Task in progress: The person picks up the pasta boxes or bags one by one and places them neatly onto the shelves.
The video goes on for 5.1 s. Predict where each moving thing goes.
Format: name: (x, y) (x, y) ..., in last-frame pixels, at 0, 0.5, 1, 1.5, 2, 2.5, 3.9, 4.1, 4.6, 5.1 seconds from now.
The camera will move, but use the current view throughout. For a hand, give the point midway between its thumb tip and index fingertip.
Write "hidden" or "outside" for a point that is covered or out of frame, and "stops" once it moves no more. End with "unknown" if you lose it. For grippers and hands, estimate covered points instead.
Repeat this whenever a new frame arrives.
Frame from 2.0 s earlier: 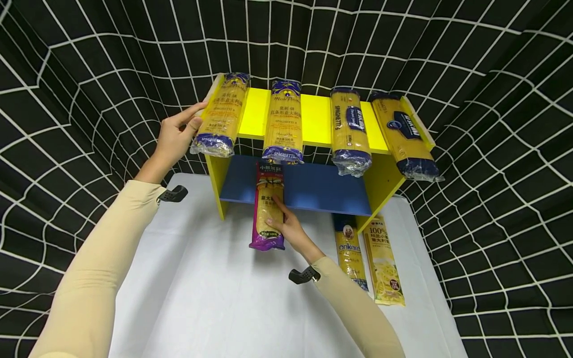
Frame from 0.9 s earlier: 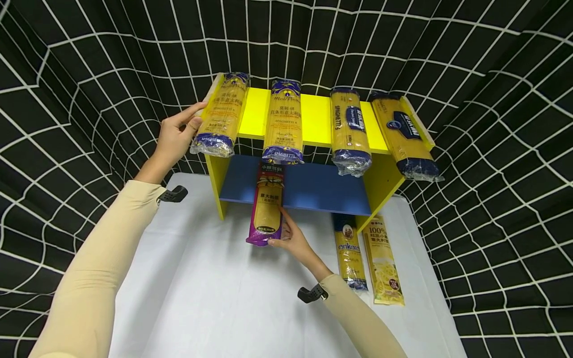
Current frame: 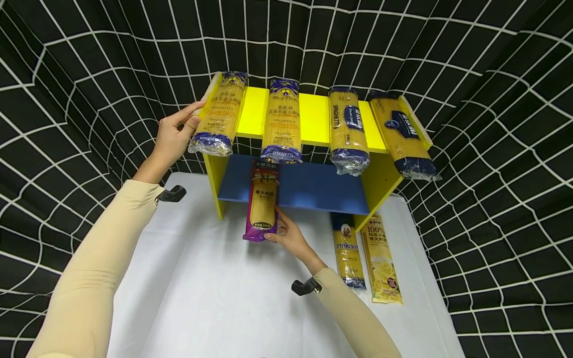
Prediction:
purple-edged spaghetti bag: (262, 199) (253, 195) (243, 192) (232, 189) stops
right hand: (277, 220) (267, 213) (255, 210) (243, 206) (242, 205) (244, 205) (340, 230) (350, 234) (357, 247) (352, 251)

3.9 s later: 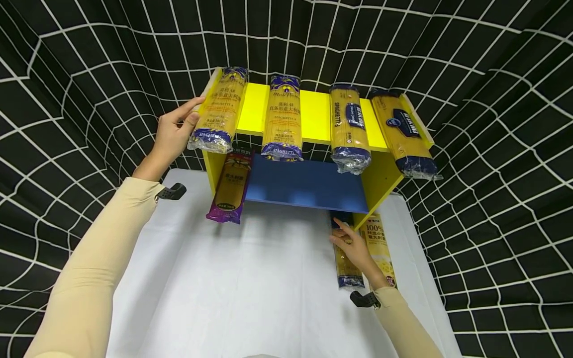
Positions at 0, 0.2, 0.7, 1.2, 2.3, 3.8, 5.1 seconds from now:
navy and yellow Ankara spaghetti bag: (346, 250) (346, 250) (346, 250) (345, 249) (345, 248) (309, 251) (304, 226)
right hand: (339, 228) (350, 232) (356, 246) (351, 249) (348, 246) (321, 257) (313, 229)

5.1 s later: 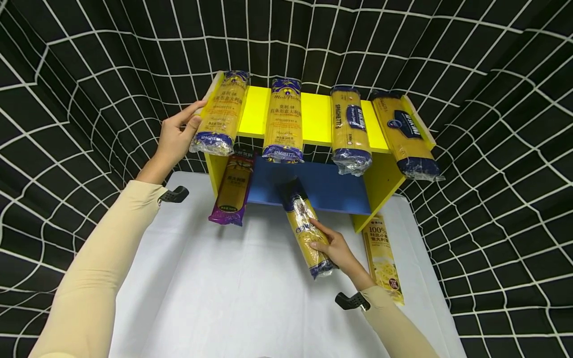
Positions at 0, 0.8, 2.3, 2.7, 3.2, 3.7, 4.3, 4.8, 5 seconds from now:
navy and yellow Ankara spaghetti bag: (305, 228) (298, 213) (295, 204) (295, 204) (294, 199) (293, 196) stops
right hand: (315, 231) (305, 215) (306, 228) (304, 226) (303, 219) (303, 214) stops

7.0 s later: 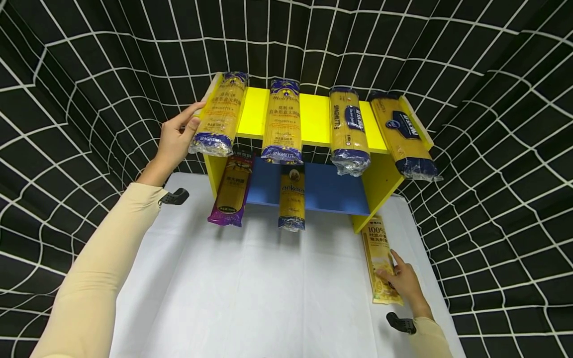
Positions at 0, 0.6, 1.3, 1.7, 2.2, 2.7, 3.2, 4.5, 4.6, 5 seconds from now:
pale yellow 100% pasta bag: (381, 259) (380, 258) (377, 256) (376, 256) (384, 254) (416, 229) (460, 195) (386, 165) (376, 169) (353, 195)
right hand: (392, 260) (386, 261) (382, 257) (385, 258) (392, 257) (425, 240) (462, 220) (405, 202) (399, 206) (385, 222)

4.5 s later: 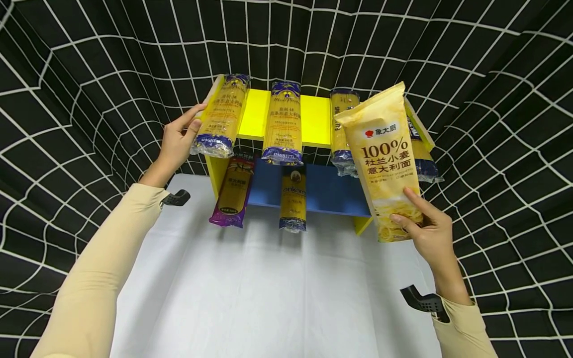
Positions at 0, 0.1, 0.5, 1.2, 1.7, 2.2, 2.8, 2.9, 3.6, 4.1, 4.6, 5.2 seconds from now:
pale yellow 100% pasta bag: (385, 165) (376, 170) (353, 196) (333, 217) (332, 217) (341, 207) (356, 207) (357, 207) (361, 210) (358, 213) stops
right hand: (406, 203) (400, 207) (386, 223) (363, 235) (358, 232) (361, 221) (370, 212) (372, 212) (376, 216) (372, 221) (369, 231) (372, 235)

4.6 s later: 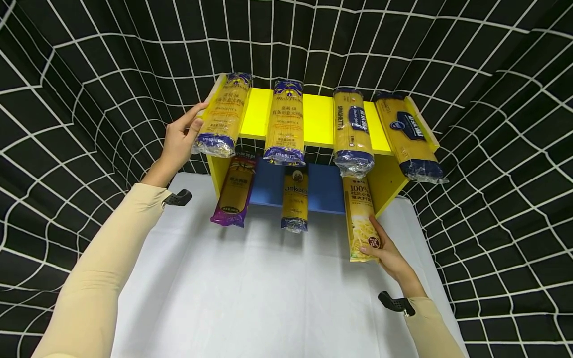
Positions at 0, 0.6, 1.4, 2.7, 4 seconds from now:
right hand: (372, 232) (374, 236) (375, 233) (365, 251) unknown

